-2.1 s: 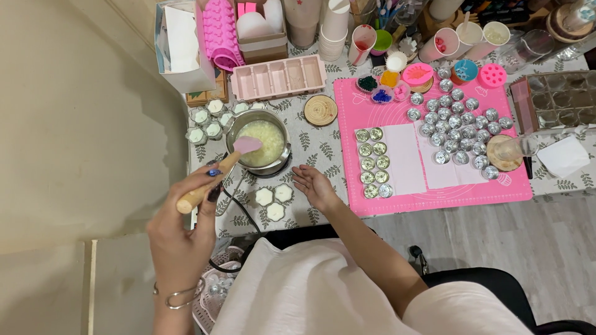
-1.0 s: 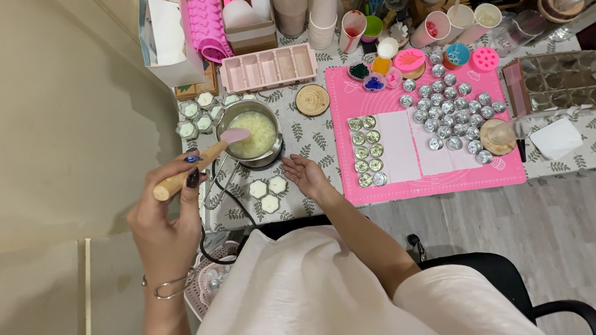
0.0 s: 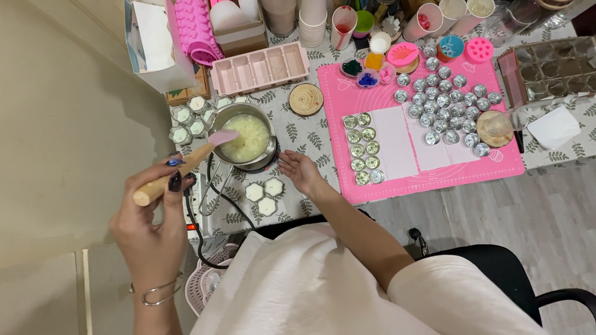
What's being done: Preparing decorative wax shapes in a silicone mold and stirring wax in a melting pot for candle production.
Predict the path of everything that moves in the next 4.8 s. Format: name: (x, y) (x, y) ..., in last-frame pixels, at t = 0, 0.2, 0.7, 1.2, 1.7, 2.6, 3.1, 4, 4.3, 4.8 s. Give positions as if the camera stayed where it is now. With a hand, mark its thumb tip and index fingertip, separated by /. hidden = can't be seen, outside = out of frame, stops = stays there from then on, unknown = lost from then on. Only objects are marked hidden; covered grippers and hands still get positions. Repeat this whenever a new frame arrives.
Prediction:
pink silicone spatula with wooden handle: (190, 161) (189, 159) (188, 157) (187, 159) (185, 160) (187, 158) (192, 161) (226, 183) (228, 181) (231, 184)
left hand: (175, 178)/(171, 169) (175, 175)/(170, 166) (175, 173)/(168, 165) (174, 177)/(169, 165) (170, 178)/(166, 166) (166, 180)/(162, 169) (178, 191)/(172, 179) (207, 189)/(216, 183) (224, 202)/(224, 177) (226, 209)/(225, 186)
right hand: (292, 156)/(285, 152) (292, 158)/(285, 154) (291, 156)/(284, 152) (294, 153)/(287, 149) (293, 155)/(287, 148) (295, 158)/(288, 150) (293, 150)/(283, 158) (226, 170)/(218, 184) (231, 169)/(224, 188) (308, 136)/(296, 145)

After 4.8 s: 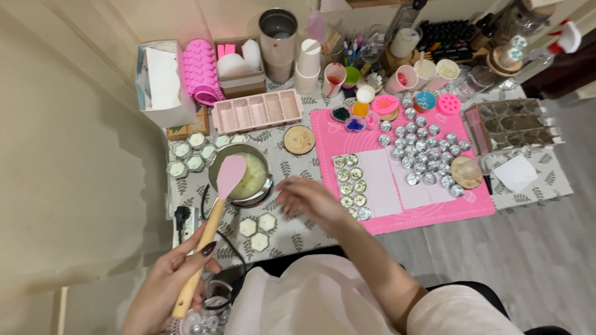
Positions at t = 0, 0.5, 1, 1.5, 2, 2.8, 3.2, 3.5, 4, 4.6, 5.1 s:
pink silicone spatula with wooden handle: (212, 226) (210, 240) (213, 236) (217, 248) (229, 240) (187, 243) (189, 241) (189, 241) (194, 244) (196, 241) (200, 241)
flat wooden craft stick: (422, 60) (422, 60) (422, 60) hidden hidden (227, 187) (231, 185) (233, 180) (235, 175) (226, 189) (233, 178)
left hand: (205, 252)/(205, 228) (207, 280)/(202, 252) (213, 267)/(204, 246) (208, 278)/(198, 259) (236, 260)/(224, 238) (188, 288)/(183, 260) (183, 292)/(181, 261) (181, 294)/(181, 261) (184, 303)/(183, 270) (188, 296)/(191, 264) (190, 299)/(188, 268)
right hand: (290, 184)/(278, 191) (414, 115)/(413, 115) (430, 86)/(433, 86) (416, 78)/(432, 78) (438, 59)/(440, 63) (258, 191)/(258, 192) (256, 195)/(243, 183) (259, 190)/(247, 180) (261, 187)/(251, 178) (253, 200)/(242, 190) (253, 192)/(245, 179)

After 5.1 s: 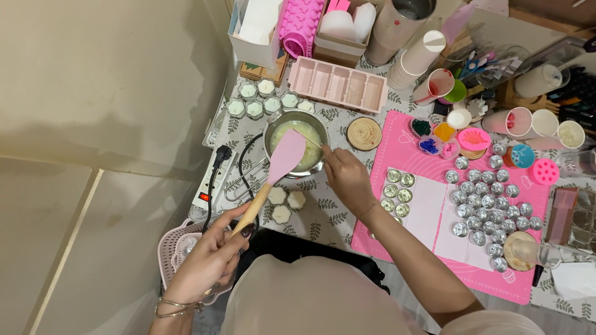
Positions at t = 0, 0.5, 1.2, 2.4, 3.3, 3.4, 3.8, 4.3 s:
flat wooden craft stick: (310, 140) (294, 154) (319, 135) (318, 143) (312, 141) (315, 140) (308, 137) (306, 152)
right hand: (325, 161)/(323, 146) (317, 176)/(311, 158) (333, 158)/(331, 144) (329, 163)/(330, 151) (320, 162)/(322, 153) (322, 158)/(325, 151) (316, 143)/(309, 148) (311, 154)/(305, 156)

